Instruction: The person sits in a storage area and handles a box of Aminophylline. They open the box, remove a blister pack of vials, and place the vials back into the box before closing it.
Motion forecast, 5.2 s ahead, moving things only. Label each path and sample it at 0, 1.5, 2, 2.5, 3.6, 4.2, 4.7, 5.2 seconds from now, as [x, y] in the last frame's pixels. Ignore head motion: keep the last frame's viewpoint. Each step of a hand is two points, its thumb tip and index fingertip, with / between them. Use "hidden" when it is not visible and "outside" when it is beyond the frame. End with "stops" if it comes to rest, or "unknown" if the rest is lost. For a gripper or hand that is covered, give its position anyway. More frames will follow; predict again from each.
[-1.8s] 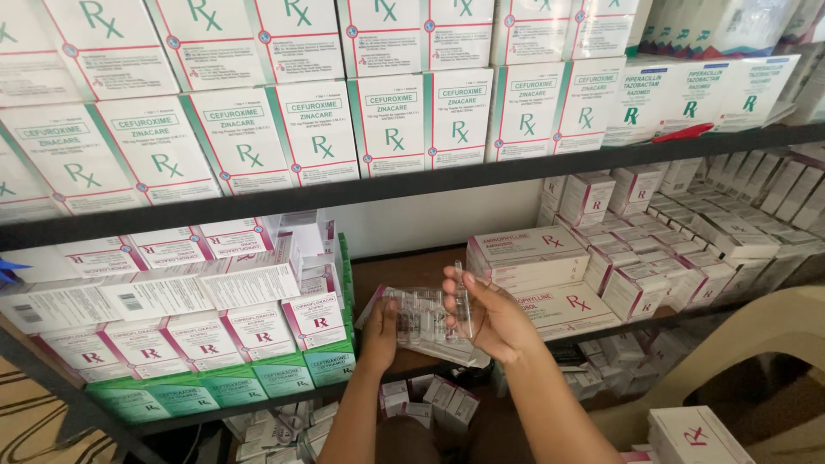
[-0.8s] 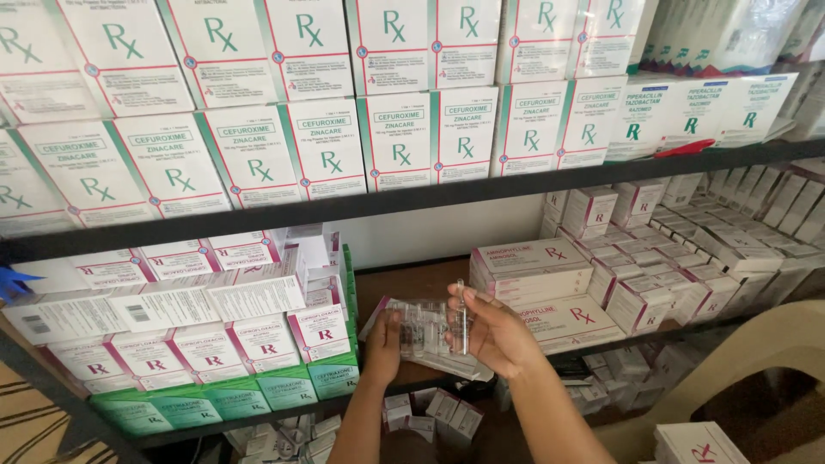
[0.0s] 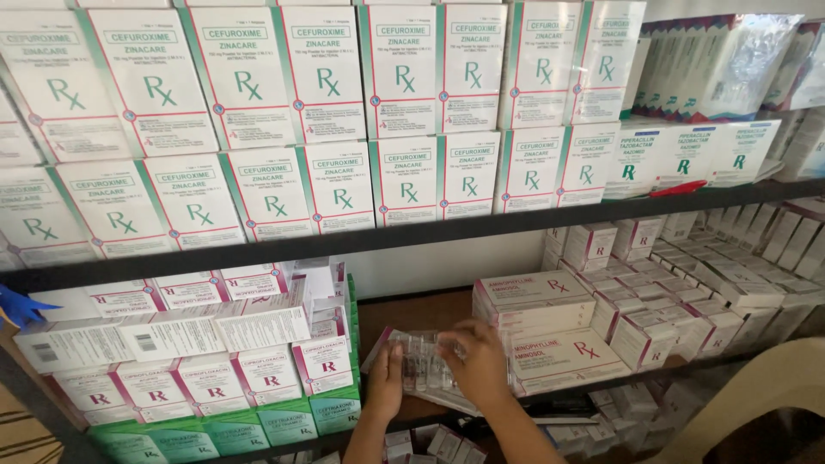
clear glass ampoule: hidden [434, 364] [462, 343] [462, 354] [466, 368] [451, 350] hidden hidden
right hand: [441, 349]/[445, 336] [433, 361]/[438, 350] [472, 330]/[461, 329] [477, 364]/[460, 341] [463, 390]/[461, 353] [448, 358]/[452, 339] [424, 375]/[447, 336] [426, 378]/[445, 346]

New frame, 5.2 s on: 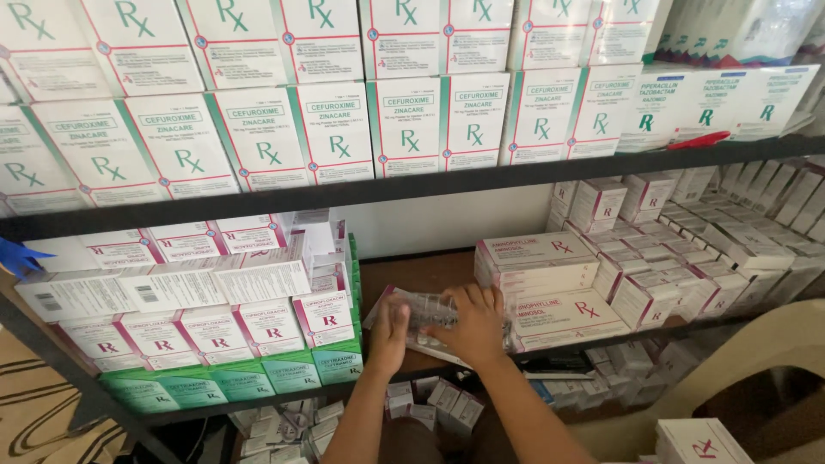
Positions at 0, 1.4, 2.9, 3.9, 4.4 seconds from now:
left hand: [401, 307]/[404, 299] [436, 288]/[433, 290] [444, 305]/[449, 294] [415, 313]/[414, 297] [419, 314]/[404, 301]
right hand: [425, 331]/[445, 300] [438, 333]/[458, 298] [445, 324]/[455, 292] [427, 328]/[449, 294] [422, 330]/[451, 296]

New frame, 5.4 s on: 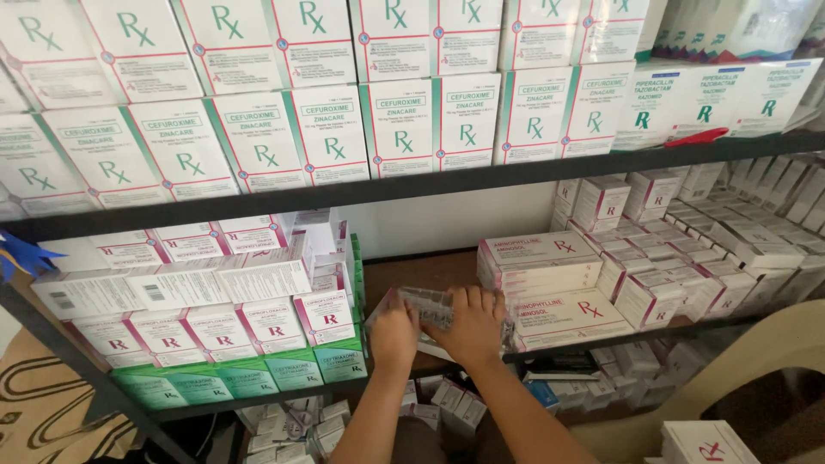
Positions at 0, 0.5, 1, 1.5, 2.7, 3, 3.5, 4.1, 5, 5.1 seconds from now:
clear plastic tray of ampoules: [438, 313] [442, 311] [439, 312] [433, 310] [441, 311] [442, 312] [440, 312] [453, 316] stops
clear glass ampoule: hidden [434, 332] [444, 311] [450, 314] [429, 312] [420, 310] hidden hidden hidden hidden
left hand: [409, 304]/[398, 300] [432, 302]/[442, 297] [436, 311]/[441, 292] [441, 313]/[450, 294] [420, 317]/[430, 298] [417, 316]/[421, 296] [417, 321]/[409, 306] [413, 320]/[400, 304] stops
right hand: [427, 326]/[451, 290] [448, 321]/[455, 287] [446, 316]/[458, 288] [445, 316]/[461, 282] [438, 318]/[455, 290] [436, 324]/[455, 290] [427, 326]/[452, 292] [497, 299]/[515, 274] [509, 308]/[503, 307] [507, 306]/[503, 307]

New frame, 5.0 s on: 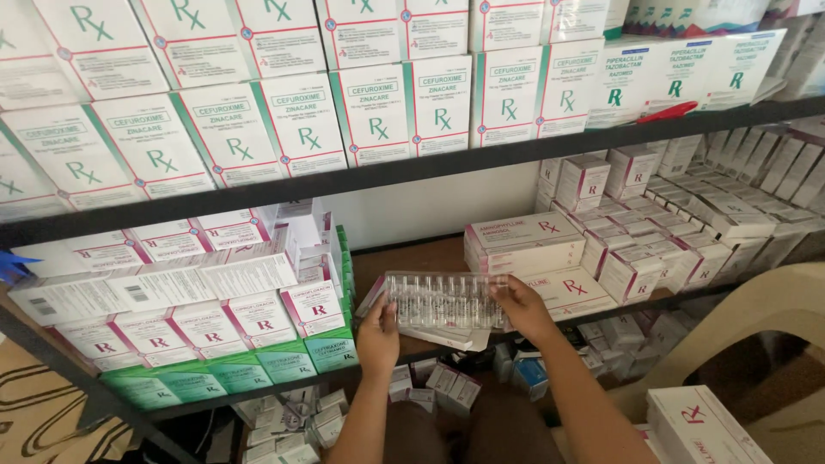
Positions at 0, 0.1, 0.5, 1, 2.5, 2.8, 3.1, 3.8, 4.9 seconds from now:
clear plastic tray of ampoules: [445, 302] [445, 300] [487, 311] [522, 335] [471, 380] [473, 385] [486, 385] [478, 388] [463, 354]
white and pink Aminophylline box: [431, 327] [431, 327] [431, 327] [410, 308] [416, 292] [428, 294] [428, 295] [426, 293] [402, 291]
left hand: [392, 305]/[385, 290] [394, 305]/[386, 290] [420, 282]/[415, 272] [470, 331]/[448, 310] [408, 333]/[395, 307] [408, 334]/[405, 311] [407, 332]/[402, 319] [407, 329]/[401, 316] [412, 336]/[403, 304]
right hand: [492, 289]/[487, 288] [491, 287]/[487, 288] [525, 314]/[511, 284] [580, 332]/[555, 317] [522, 388]/[501, 368] [521, 394]/[504, 369] [526, 397]/[515, 371] [521, 402]/[505, 375] [483, 369]/[485, 350]

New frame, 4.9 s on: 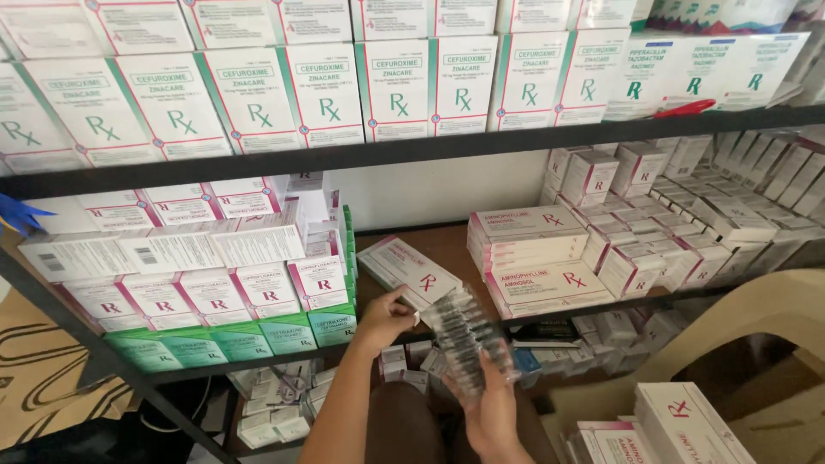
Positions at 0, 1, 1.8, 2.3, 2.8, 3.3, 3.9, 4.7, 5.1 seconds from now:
clear plastic tray of ampoules: [467, 339] [447, 330] hidden hidden hidden hidden hidden hidden hidden
white and pink Aminophylline box: [410, 273] [425, 286] [431, 291] [435, 286] [437, 271] [444, 278] [443, 276] stops
left hand: [415, 319]/[408, 288] [413, 321]/[406, 285] [420, 334]/[424, 299] [432, 334]/[436, 311] [418, 302]/[407, 296] [431, 262]/[424, 251] [420, 253]/[401, 262] [407, 238]/[399, 243] [409, 243]/[401, 248]
right hand: [486, 355]/[488, 337] [476, 341]/[472, 335] [460, 326]/[445, 339] [476, 312]/[472, 306] [487, 245]/[481, 228] [461, 248]/[467, 232] [474, 232]/[465, 241] [486, 257]/[496, 252] [475, 260]/[480, 240]

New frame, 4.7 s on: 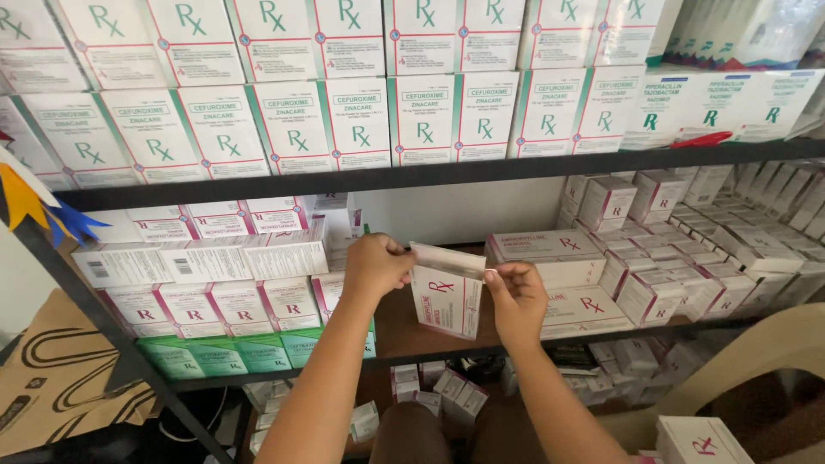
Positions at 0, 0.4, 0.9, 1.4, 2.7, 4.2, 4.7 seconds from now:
left hand: [414, 254]/[407, 258] [416, 258]/[408, 263] [428, 256]/[416, 256] [407, 282]/[419, 255] [436, 255]/[442, 257] [443, 262]/[431, 254] [440, 277]/[423, 262]
right hand: [490, 274]/[500, 270] [478, 276]/[484, 258] [480, 264]/[474, 247] [483, 260]/[476, 246] [485, 263]/[472, 255] [479, 256]/[473, 252] [474, 273]/[467, 271]

